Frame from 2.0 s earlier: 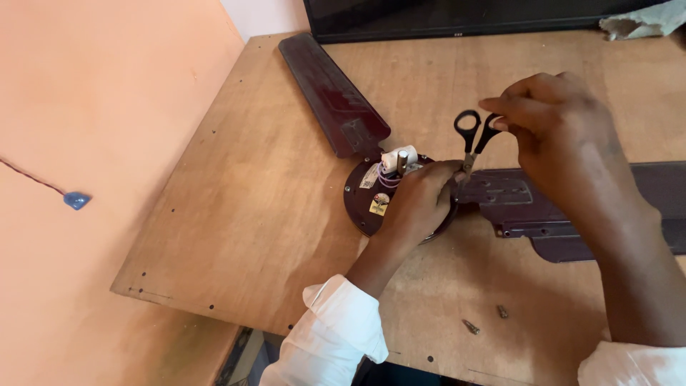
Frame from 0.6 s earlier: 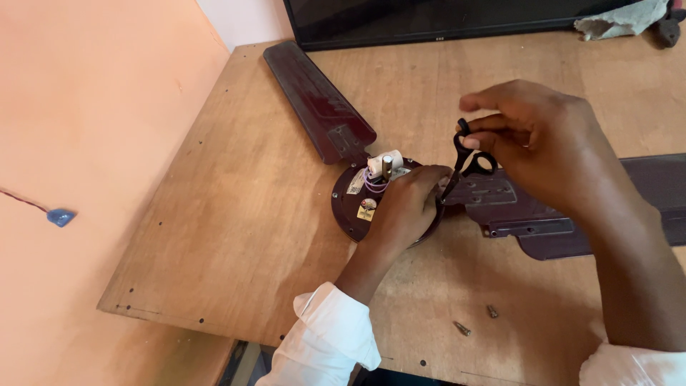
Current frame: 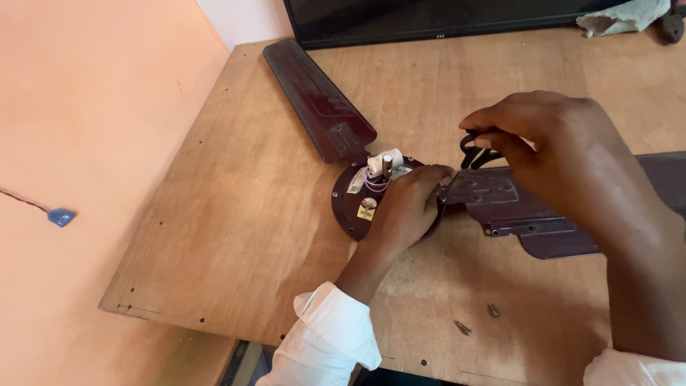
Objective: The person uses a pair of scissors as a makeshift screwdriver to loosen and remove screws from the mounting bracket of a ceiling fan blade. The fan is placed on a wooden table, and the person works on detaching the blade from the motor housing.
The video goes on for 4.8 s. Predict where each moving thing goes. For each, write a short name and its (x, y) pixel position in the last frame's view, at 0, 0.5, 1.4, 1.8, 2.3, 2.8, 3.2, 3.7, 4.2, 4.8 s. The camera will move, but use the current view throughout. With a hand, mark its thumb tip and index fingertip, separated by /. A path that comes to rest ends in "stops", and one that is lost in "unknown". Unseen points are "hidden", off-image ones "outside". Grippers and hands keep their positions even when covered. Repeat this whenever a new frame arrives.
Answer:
black-handled scissors: (468, 164) (461, 155) (453, 161) (472, 161) (460, 150) (452, 154) (459, 159) (459, 157) (457, 156) (452, 153)
right hand: (490, 137)/(475, 117) (474, 143)/(476, 115) (486, 132)/(468, 122) (479, 133)/(472, 111) (483, 122)/(471, 112) (489, 120)/(470, 110) (483, 133)/(455, 121) (477, 131)/(452, 121) (475, 128)/(456, 120) (471, 124)/(471, 111)

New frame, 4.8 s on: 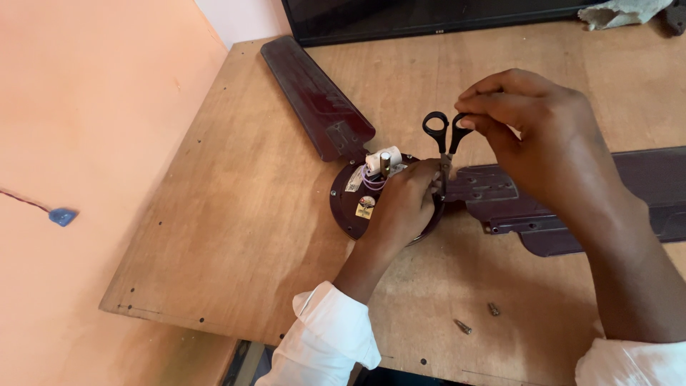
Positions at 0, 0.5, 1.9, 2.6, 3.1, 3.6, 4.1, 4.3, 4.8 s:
black-handled scissors: (447, 148) (452, 147) (454, 149) (451, 147) (456, 138) (465, 145) (465, 148) (466, 142) (457, 141)
right hand: (466, 118)/(465, 106) (479, 107)/(474, 98) (465, 123)/(449, 102) (460, 122)/(458, 103) (491, 105)/(476, 94) (488, 113)/(470, 100) (475, 119)/(460, 94) (479, 107)/(463, 92) (479, 112)/(483, 91)

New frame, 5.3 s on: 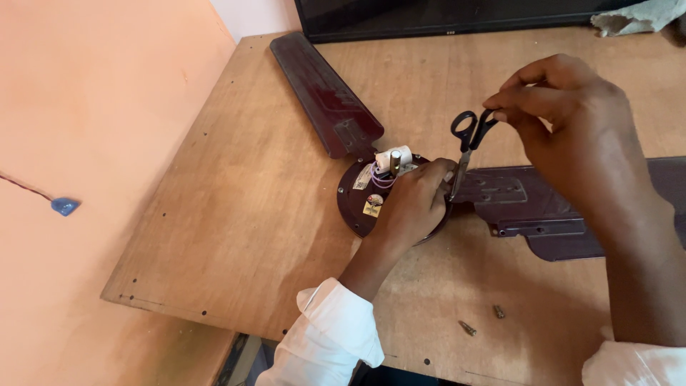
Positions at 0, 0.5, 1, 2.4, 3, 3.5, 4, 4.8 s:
black-handled scissors: (468, 146) (487, 152) (485, 145) (472, 139) (481, 142) (500, 158) (487, 141) (480, 148)
left hand: (440, 187)/(454, 168) (443, 186)/(459, 170) (455, 179)/(460, 166) (460, 180)/(455, 171) stops
right hand: (502, 107)/(498, 94) (495, 117)/(494, 96) (497, 109)/(490, 98) (503, 104)/(494, 92) (486, 123)/(492, 82) (521, 136)/(505, 110) (510, 113)/(492, 97) (515, 113)/(494, 105)

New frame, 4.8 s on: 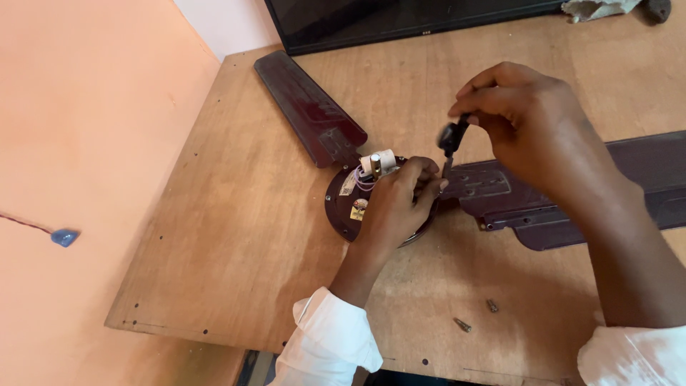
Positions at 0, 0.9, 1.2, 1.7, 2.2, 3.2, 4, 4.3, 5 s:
black-handled scissors: (451, 147) (489, 134) (488, 134) (493, 133) (502, 124) (477, 117) (473, 105) (479, 96) (462, 120)
left hand: (444, 181)/(433, 169) (431, 191)/(442, 173) (434, 184)/(439, 174) (436, 184)/(442, 175) (478, 290)/(485, 285) (479, 212)/(479, 207) (480, 213)/(466, 194) outside (464, 347)/(482, 350)
right hand: (480, 110)/(460, 105) (515, 100)/(490, 99) (515, 103)/(490, 100) (520, 96)/(497, 96) (533, 91)/(510, 85) (508, 90)/(485, 74) (501, 90)/(498, 75) (513, 78)/(511, 63) (481, 104)/(481, 84)

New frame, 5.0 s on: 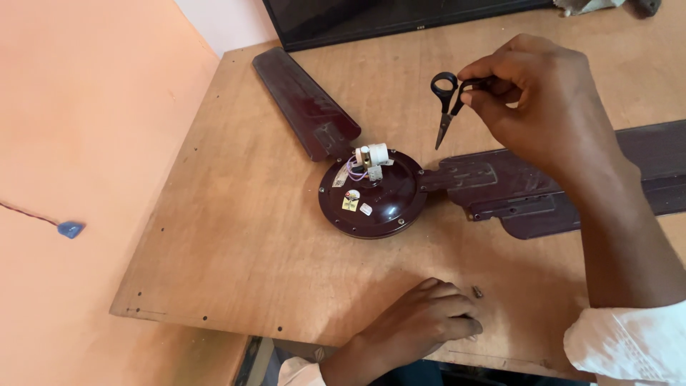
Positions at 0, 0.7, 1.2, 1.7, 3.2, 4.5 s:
black-handled scissors: (450, 108) (451, 114) (442, 114) (430, 128) (428, 124) (422, 128)
left hand: (456, 332)/(474, 334) (409, 199)/(406, 165) (409, 176)/(430, 139) (420, 166)/(427, 143) (411, 176)/(427, 132) (418, 166)/(422, 136)
right hand: (468, 92)/(468, 72) (460, 96)/(460, 71) (446, 105)/(453, 75) (441, 111)/(445, 91) (436, 110)/(438, 87) (419, 128)/(423, 100)

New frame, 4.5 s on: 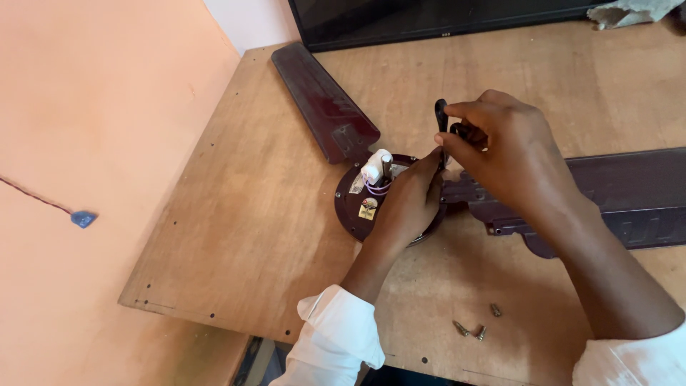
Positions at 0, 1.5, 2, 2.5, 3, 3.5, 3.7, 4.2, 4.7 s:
right hand: (443, 139)/(449, 110) (449, 123)/(458, 99) (449, 126)/(457, 98) (452, 121)/(458, 91) (455, 117)/(462, 94) (456, 116)/(459, 98) (457, 116)/(458, 98) (460, 111)/(459, 93) (460, 111)/(455, 94)

